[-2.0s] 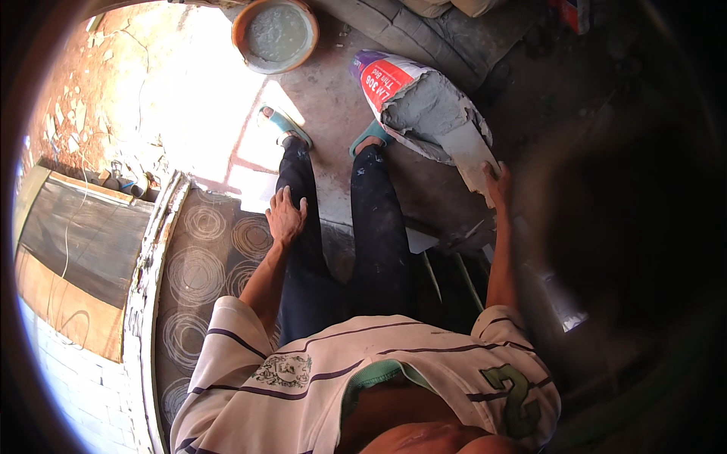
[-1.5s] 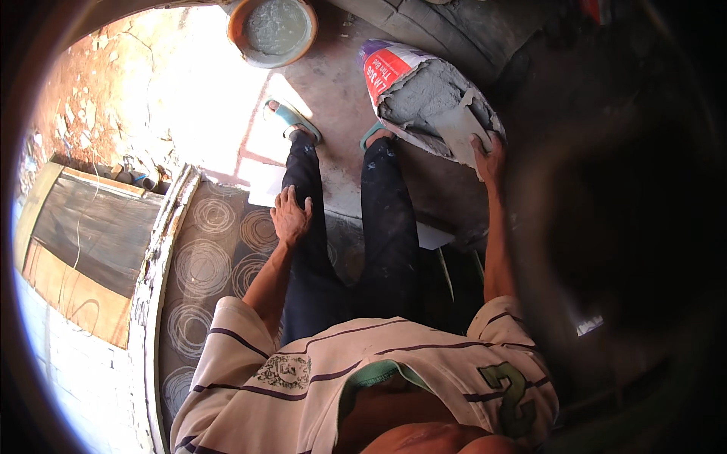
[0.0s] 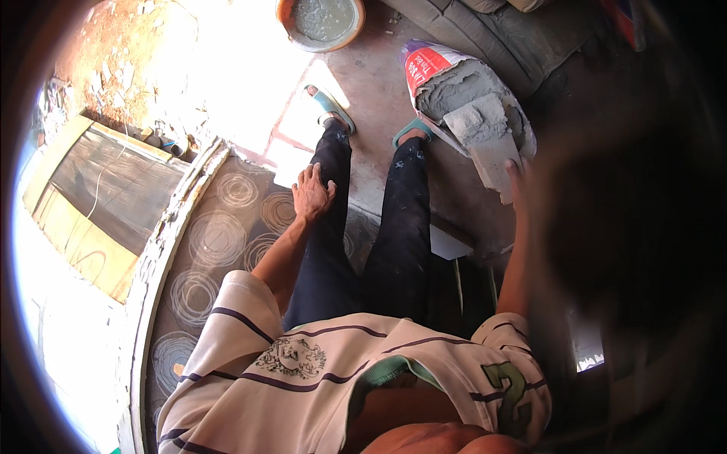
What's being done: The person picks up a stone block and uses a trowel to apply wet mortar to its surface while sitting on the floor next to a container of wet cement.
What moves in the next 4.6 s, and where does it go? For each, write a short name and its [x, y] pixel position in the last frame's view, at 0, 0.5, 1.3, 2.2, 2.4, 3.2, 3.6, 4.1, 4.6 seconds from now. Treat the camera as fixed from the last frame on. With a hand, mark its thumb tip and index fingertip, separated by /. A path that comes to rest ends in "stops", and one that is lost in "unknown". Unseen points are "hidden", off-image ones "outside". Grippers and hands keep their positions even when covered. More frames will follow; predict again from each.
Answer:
flat grey broken tile piece: [486, 145] [431, 124] [359, 34] [508, 175] [509, 159] [487, 136] [478, 133] [487, 137] [455, 120]
right hand: [507, 160]/[514, 161] [456, 140]/[461, 135] [367, 34]/[389, 36] [523, 191]/[539, 197] [524, 175]/[540, 181] [495, 142]/[508, 142] [489, 140]/[496, 140] [503, 155]/[508, 154] [477, 143]/[480, 141]

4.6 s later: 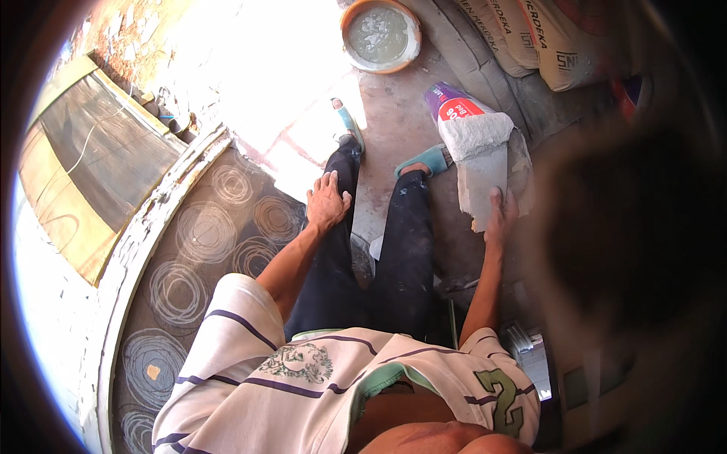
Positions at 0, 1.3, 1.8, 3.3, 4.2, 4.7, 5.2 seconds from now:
flat grey broken tile piece: [479, 167] [420, 61] [508, 220] [480, 182] [406, 94] [403, 35] [402, 35]
left hand: [345, 195]/[333, 173] [337, 187]/[326, 167] [337, 193]/[328, 172] [323, 209]/[306, 186] [271, 181]/[257, 157] [278, 181]/[263, 158] [274, 184]/[260, 165]
right hand: [496, 190]/[494, 188] [434, 72]/[455, 75] [519, 233]/[525, 240] [494, 190]/[500, 186] [422, 109]/[430, 113] [418, 47]/[427, 37] [408, 46]/[412, 36]

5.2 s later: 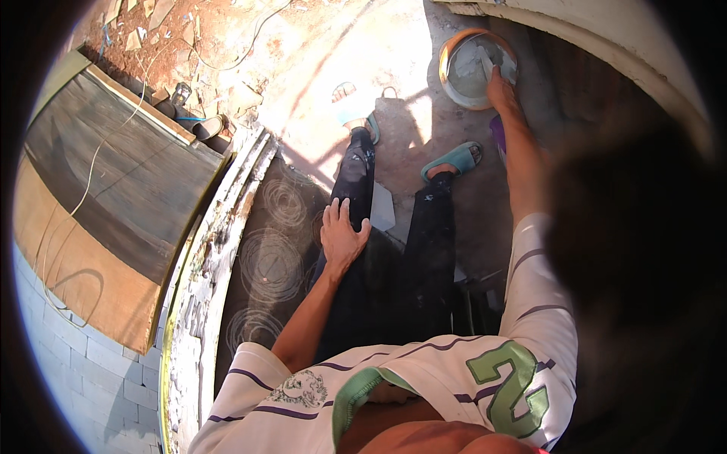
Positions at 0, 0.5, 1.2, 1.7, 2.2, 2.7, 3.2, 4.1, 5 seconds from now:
flat grey broken tile piece: [486, 65] [479, 91] [487, 72] [468, 84] [487, 65] [455, 88] [483, 64] [479, 77] [471, 77]
right hand: [492, 80]/[494, 67] [482, 92]/[484, 93] [492, 88]/[497, 74] [475, 81]/[473, 82] [497, 84]/[497, 69] [465, 88]/[458, 90] [494, 77]/[495, 59] [484, 78]/[485, 75] [479, 74]/[483, 70]

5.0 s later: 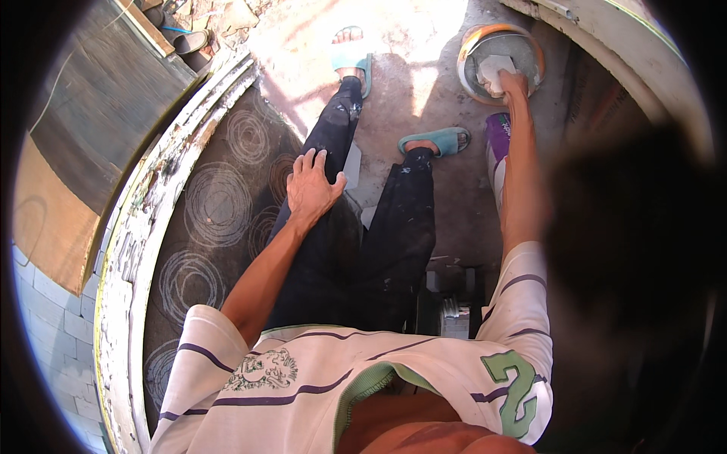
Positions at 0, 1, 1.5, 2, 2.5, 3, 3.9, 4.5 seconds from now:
flat grey broken tile piece: [494, 70] [486, 80] [507, 68] [516, 66] [480, 78] [515, 63] [509, 79] [498, 88]
right hand: [504, 71]/[510, 69] [494, 80]/[496, 82] [513, 74]/[520, 60] [522, 84]/[524, 69] [490, 82]/[485, 81] [530, 84]/[523, 64] [517, 77]/[523, 66] [502, 90]/[513, 89]

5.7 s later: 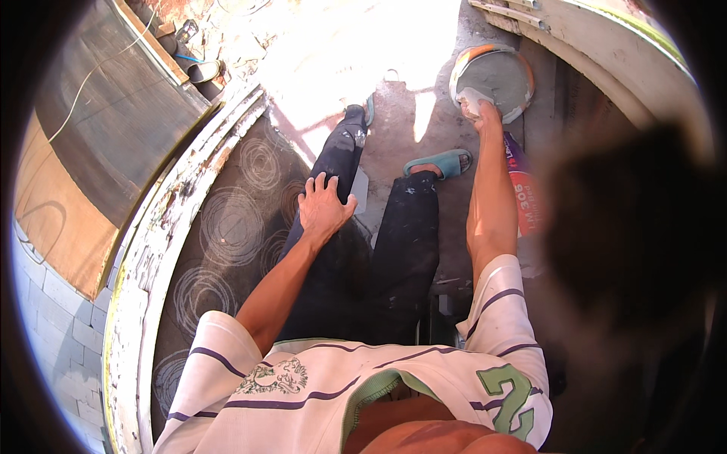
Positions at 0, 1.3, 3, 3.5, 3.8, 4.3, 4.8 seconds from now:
flat grey broken tile piece: [473, 100] [487, 98] [492, 100] [505, 101] [499, 107] [494, 104] [492, 106]
right hand: [479, 99]/[478, 99] [493, 96]/[494, 95] [491, 104]/[502, 94] [501, 104]/[510, 93] stops

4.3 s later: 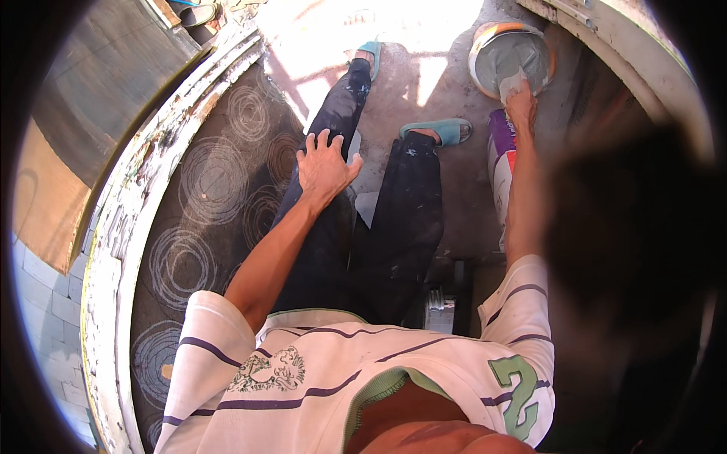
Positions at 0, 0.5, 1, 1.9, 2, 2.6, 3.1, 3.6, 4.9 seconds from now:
flat grey broken tile piece: [512, 84] [510, 86] [515, 59] [512, 82] [512, 75] [515, 78] [535, 80] [525, 94] [528, 78]
right hand: [518, 90]/[528, 77] [519, 88]/[531, 76] [548, 94]/[532, 67] [517, 82]/[519, 82] [522, 80]/[526, 75] [521, 89]/[533, 78] [531, 87]/[542, 71] [525, 91]/[537, 85] [527, 82]/[540, 78]

